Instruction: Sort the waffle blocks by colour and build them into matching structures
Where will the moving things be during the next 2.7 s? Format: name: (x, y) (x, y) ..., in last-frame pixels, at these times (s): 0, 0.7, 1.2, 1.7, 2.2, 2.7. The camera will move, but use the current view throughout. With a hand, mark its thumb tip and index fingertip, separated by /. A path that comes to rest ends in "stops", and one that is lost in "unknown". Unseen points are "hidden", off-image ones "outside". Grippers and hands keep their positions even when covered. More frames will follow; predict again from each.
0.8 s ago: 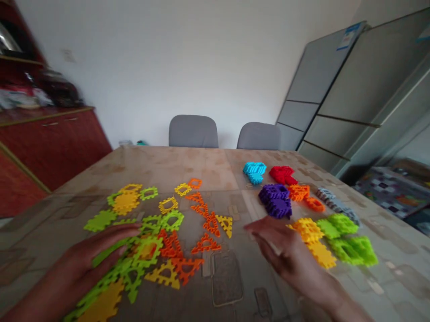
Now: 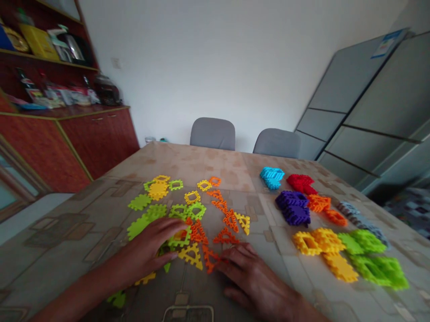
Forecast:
orange triangular waffle block: (210, 259) (218, 265) (222, 270) stops
orange triangular waffle block: (198, 233) (197, 238) (203, 271) (210, 264) (203, 265) (197, 277)
left hand: (173, 247)/(187, 226) (193, 240)/(202, 232) (203, 274)/(214, 270) (196, 260)/(214, 263) (195, 275)/(214, 251) (206, 266)/(204, 278)
right hand: (223, 294)/(212, 271) (227, 279)/(224, 267) (232, 265)/(232, 267) (234, 264)/(225, 259) (232, 281)/(231, 268) (231, 278)/(234, 270)

